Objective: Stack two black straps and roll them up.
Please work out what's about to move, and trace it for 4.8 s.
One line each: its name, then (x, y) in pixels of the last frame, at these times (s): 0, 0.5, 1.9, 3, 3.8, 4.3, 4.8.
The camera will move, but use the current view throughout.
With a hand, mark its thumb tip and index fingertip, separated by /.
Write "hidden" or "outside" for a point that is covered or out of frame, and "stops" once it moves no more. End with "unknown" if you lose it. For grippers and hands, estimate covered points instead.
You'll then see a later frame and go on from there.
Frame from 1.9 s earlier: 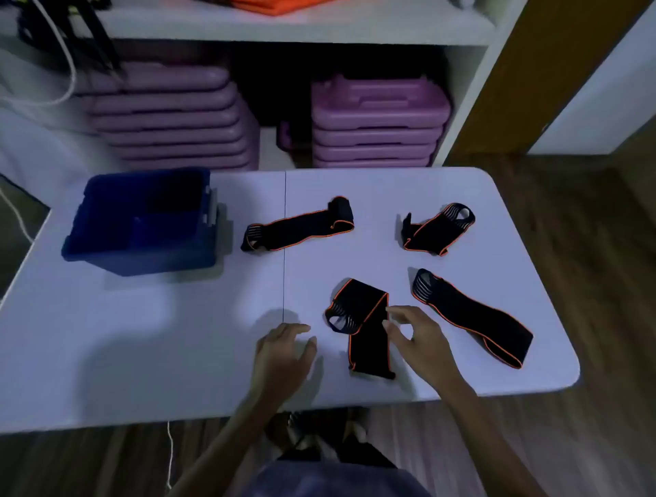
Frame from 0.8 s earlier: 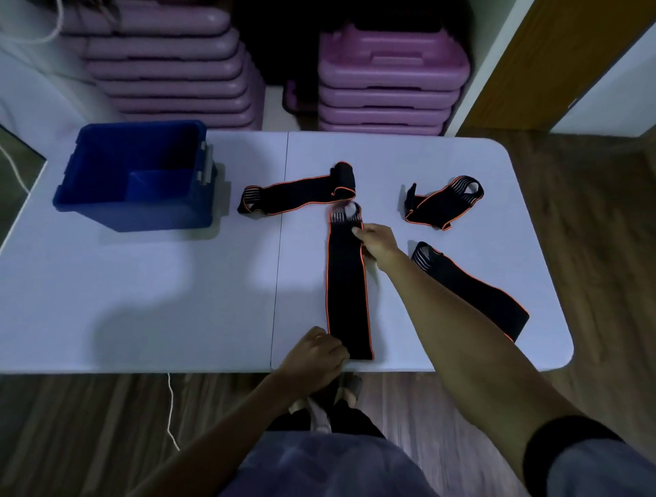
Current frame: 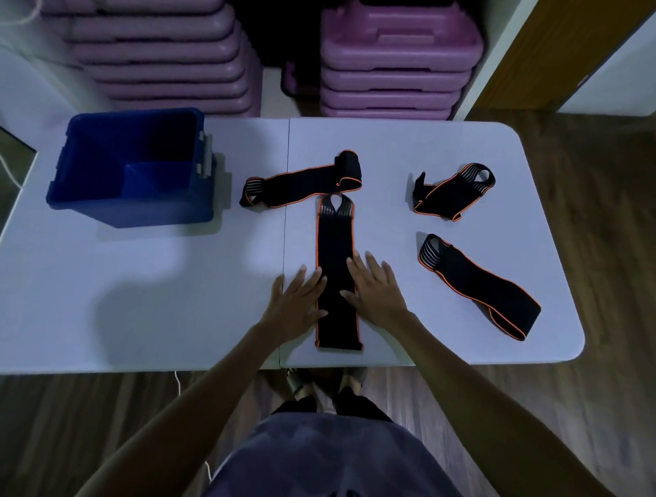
black strap with orange edges: (302, 183) (302, 183) (283, 90) (298, 151) (328, 277) (332, 269) (329, 269)
left hand: (325, 308)/(316, 289) (315, 298)/(309, 271) (231, 64)/(231, 62) (257, 61)/(255, 62) (315, 220)/(313, 216) (311, 217)/(309, 211) (310, 210)/(307, 210)
right hand: (343, 292)/(355, 271) (337, 278)/(345, 250) (347, 137)/(355, 135) (324, 238)/(323, 231) (344, 330)/(344, 324) (352, 324)/(350, 316) (343, 317)/(347, 317)

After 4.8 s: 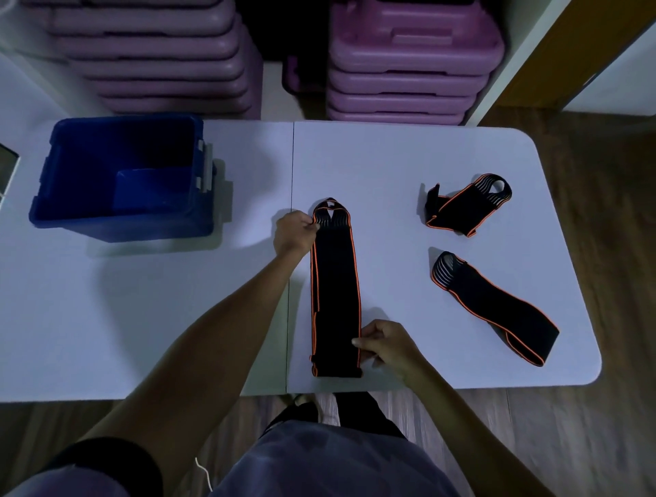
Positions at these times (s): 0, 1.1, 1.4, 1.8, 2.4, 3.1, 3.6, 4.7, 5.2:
black strap with orange edges: (328, 291) (330, 256) (329, 255) (330, 257) (330, 256) (329, 257) (329, 260) (330, 250) (330, 248)
black strap with orange edges: (337, 288) (330, 256) (330, 255) (330, 258) (329, 257) (329, 259) (329, 262) (329, 251) (330, 248)
left hand: (316, 224)/(313, 223) (307, 264)/(319, 266) (308, 252)/(315, 253) (306, 289)/(314, 301) (321, 352)/(321, 303) (315, 292)/(314, 274) (292, 335)/(308, 298) (321, 291)/(303, 311) (319, 285)/(317, 285)
right hand: (354, 342)/(358, 341) (355, 263)/(348, 257) (356, 265)/(346, 265) (357, 297)/(339, 293) (335, 347)/(332, 320) (351, 295)/(343, 285) (370, 319)/(354, 294) (340, 291)/(337, 272) (339, 318)/(337, 293)

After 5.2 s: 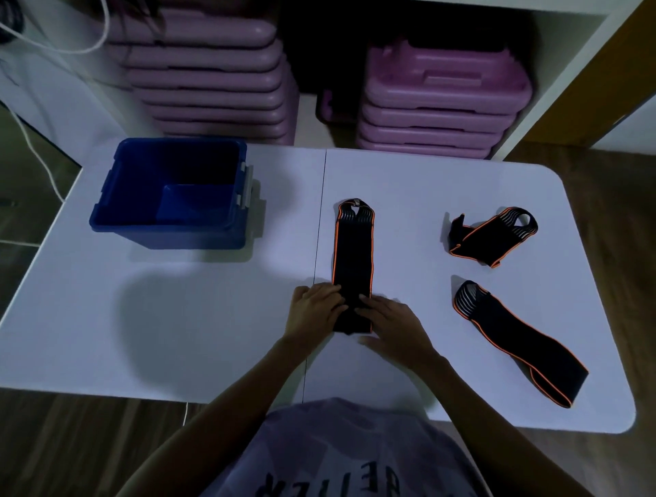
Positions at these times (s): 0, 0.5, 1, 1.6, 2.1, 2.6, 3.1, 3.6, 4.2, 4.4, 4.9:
black strap with orange edges: (354, 268) (353, 265) (353, 259) (354, 262) (352, 263) (351, 261) (351, 261) (348, 257) (348, 251) (349, 249) (350, 266)
black strap with orange edges: (354, 268) (353, 265) (353, 259) (354, 262) (352, 263) (351, 261) (351, 261) (348, 257) (348, 251) (349, 249) (350, 266)
left hand: (342, 303)/(339, 303) (331, 313)/(336, 289) (340, 289)/(333, 297) (346, 298)/(336, 286) (341, 324)/(342, 279) (343, 308)/(346, 275) (345, 315)/(346, 277) (347, 278)/(340, 264) (344, 280)/(343, 262) (343, 271)/(340, 260) (350, 286)/(344, 257)
right hand: (359, 338)/(358, 313) (362, 314)/(360, 288) (361, 292)/(359, 268) (366, 293)/(363, 280) (365, 292)/(361, 281) (360, 301)/(360, 282) (360, 298)/(358, 281) (362, 287)/(360, 271) (362, 273)/(360, 258) (363, 286)/(360, 256) (366, 268)/(367, 278)

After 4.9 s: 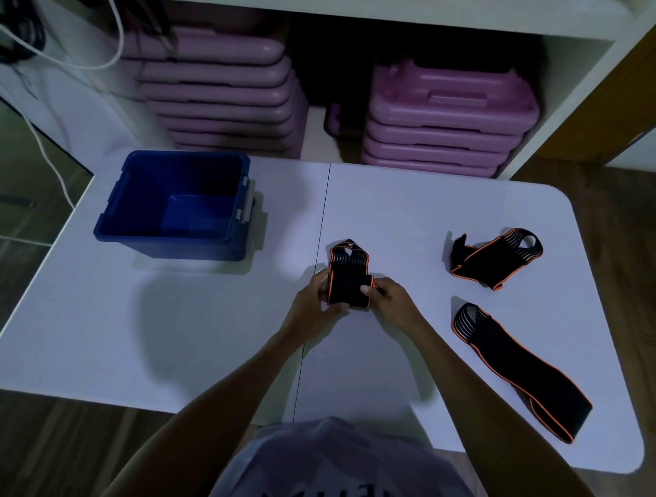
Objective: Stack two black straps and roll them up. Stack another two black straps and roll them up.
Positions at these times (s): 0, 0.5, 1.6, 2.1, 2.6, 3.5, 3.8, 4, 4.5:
black strap with orange edges: (350, 282) (339, 282) (173, 289) (158, 295) stops
black strap with orange edges: (350, 282) (339, 282) (173, 289) (158, 295) stops
black strap with orange edges: (524, 369) (524, 369) (524, 369) (524, 369) (509, 362) (483, 315) (492, 306) (469, 276) (395, 252)
left hand: (347, 304)/(341, 275) (330, 293)/(323, 282) (143, 305)/(134, 288) (321, 307)/(327, 313) (474, 353)/(476, 365) (484, 320)/(482, 319) (485, 304)/(482, 313) (473, 313)/(469, 313) (369, 321)/(371, 320)
right hand: (364, 287)/(365, 296) (348, 296)/(354, 293) (170, 301)/(176, 300) (344, 325)/(334, 324) (498, 376)/(516, 357) (526, 307)/(517, 299) (536, 280)/(538, 275) (510, 249)/(517, 243) (425, 185)/(433, 178)

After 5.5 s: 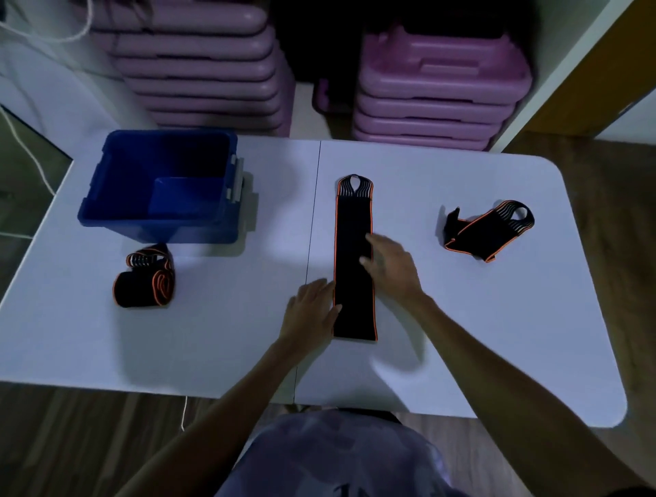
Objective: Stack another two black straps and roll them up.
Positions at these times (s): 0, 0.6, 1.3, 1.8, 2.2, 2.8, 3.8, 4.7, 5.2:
black strap with orange edges: (355, 257) (357, 243) (353, 239) (353, 239) (353, 239) (353, 239) (353, 239) (356, 244) (358, 244)
black strap with orange edges: (487, 234) (487, 234) (481, 236) (482, 244) (426, 205) (362, 249) (353, 246) stops
left hand: (340, 304)/(336, 279) (348, 274)/(330, 267) (461, 216)/(450, 200) (435, 241)/(437, 233) (382, 276)/(382, 269) (348, 327)/(336, 326) (338, 310)/(329, 309) (343, 256)/(338, 258) (329, 291)/(336, 298)
right hand: (362, 257)/(368, 237) (366, 276)/(370, 245) (515, 232)/(520, 233) (534, 209)/(533, 205) (484, 135)/(488, 131) (379, 173)/(382, 168) (369, 183)/(372, 189) (393, 262)/(383, 247) (389, 295)/(375, 290)

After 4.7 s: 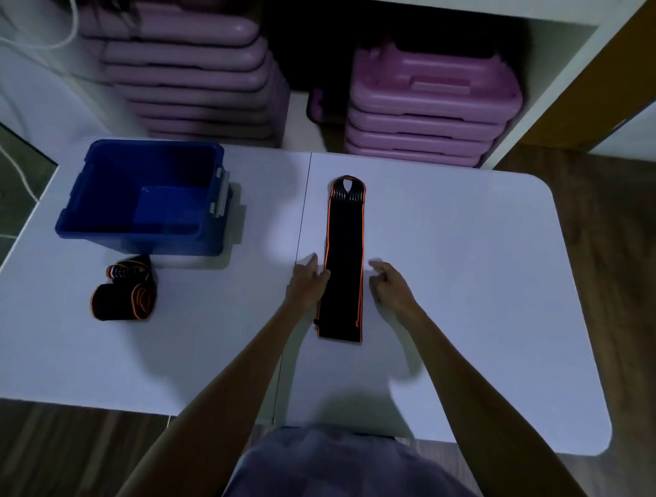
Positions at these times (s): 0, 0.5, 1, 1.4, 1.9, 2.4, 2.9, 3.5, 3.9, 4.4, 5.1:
left hand: (329, 272)/(325, 273) (313, 309)/(320, 317) (312, 328)/(320, 336) (325, 331)/(329, 312) (331, 317)/(336, 317) (330, 340)/(330, 320) (334, 323)/(333, 314) (328, 317)/(324, 322) (326, 320)/(326, 323) (333, 338)/(335, 317) (329, 298)/(331, 296)
right hand: (380, 280)/(371, 264) (375, 314)/(360, 308) (371, 317)/(357, 310) (358, 323)/(355, 308) (355, 320)/(347, 310) (348, 350)/(352, 320) (355, 326)/(351, 314) (354, 331)/(351, 326) (355, 333)/(350, 326) (357, 330)/(351, 321) (356, 301)/(352, 300)

